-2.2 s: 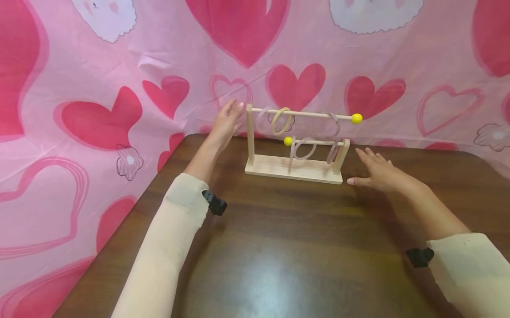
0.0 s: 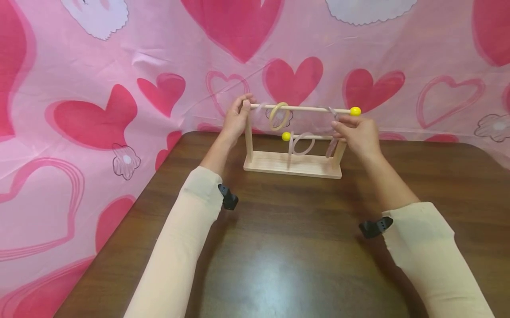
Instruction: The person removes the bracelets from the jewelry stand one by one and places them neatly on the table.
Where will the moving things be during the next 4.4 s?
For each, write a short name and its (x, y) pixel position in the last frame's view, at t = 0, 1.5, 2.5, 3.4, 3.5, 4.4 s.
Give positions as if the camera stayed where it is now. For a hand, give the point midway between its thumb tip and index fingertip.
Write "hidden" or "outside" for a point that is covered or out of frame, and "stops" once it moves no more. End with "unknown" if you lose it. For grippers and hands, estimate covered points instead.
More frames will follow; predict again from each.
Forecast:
translucent mauve bangle: (332, 119) (336, 118) (341, 115) (350, 114) (351, 114) (341, 124)
right hand: (336, 119) (340, 116) (352, 116) (360, 114) (360, 114) (352, 126)

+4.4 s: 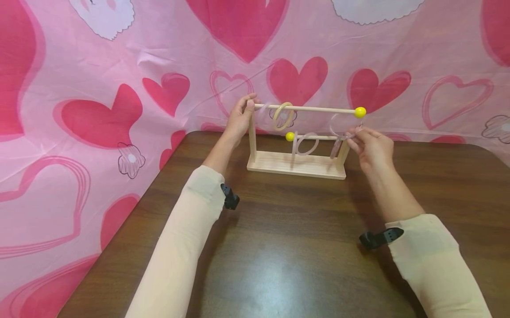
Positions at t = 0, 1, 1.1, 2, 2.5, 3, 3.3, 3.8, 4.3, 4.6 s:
translucent mauve bangle: (346, 125) (308, 140) (304, 141) (285, 157) (278, 170) (272, 185) (271, 189) (270, 194) stops
right hand: (357, 126) (319, 140) (316, 141) (297, 155) (288, 165) (281, 179) (279, 182) (278, 188) (281, 191) (281, 192)

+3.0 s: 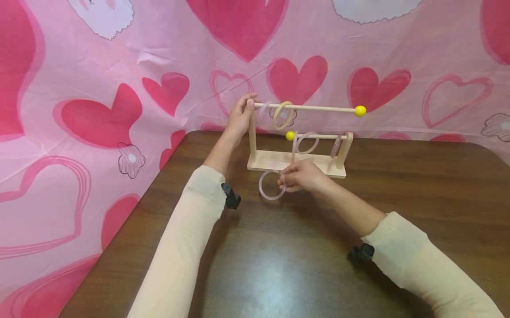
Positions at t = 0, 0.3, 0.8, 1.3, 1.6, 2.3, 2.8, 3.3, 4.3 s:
translucent mauve bangle: (273, 185) (271, 188) (271, 193) (272, 196) stops
right hand: (281, 178) (279, 182) (278, 187) (281, 191) (282, 191) (284, 192) (284, 190) (284, 171) (281, 130)

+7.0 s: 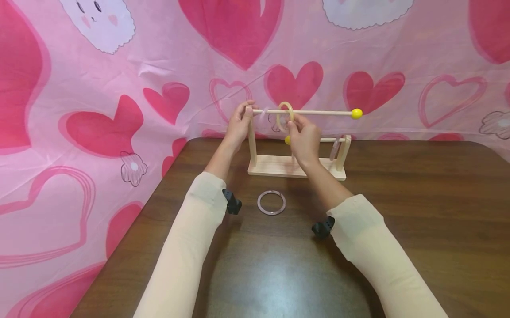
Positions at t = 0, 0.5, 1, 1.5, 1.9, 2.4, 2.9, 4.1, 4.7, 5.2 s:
yellow bangle: (285, 117) (291, 116) (296, 117) (307, 117) (311, 118) (318, 118) (327, 114) (352, 114) (358, 116) (361, 123)
right hand: (289, 116) (295, 115) (301, 116) (312, 115) (316, 116) (325, 116) (332, 113) (358, 112) (366, 113) (368, 121)

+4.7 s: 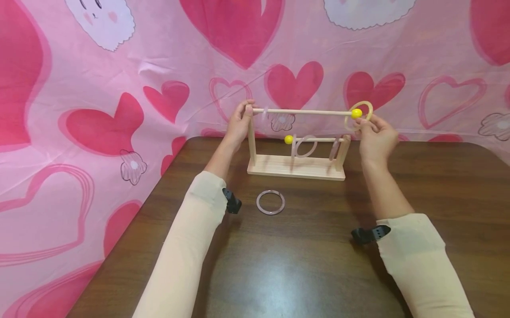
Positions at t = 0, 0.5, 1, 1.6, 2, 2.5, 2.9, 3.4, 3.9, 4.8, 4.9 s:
yellow bangle: (359, 117) (361, 123) (361, 128) (348, 138) (339, 144) (328, 157) (322, 170) (316, 183) (310, 197) (307, 201) (307, 201)
right hand: (366, 114) (368, 122) (371, 128) (361, 138) (353, 143) (340, 155) (334, 165) (326, 179) (319, 191) (314, 192) (314, 191)

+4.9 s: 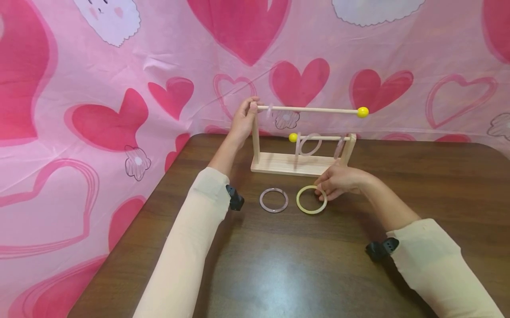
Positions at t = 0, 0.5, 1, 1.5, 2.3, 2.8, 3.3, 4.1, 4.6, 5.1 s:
right hand: (318, 190) (320, 189) (322, 189) (324, 182) (307, 146) (292, 138) (280, 130) (269, 123) (274, 118) (278, 115)

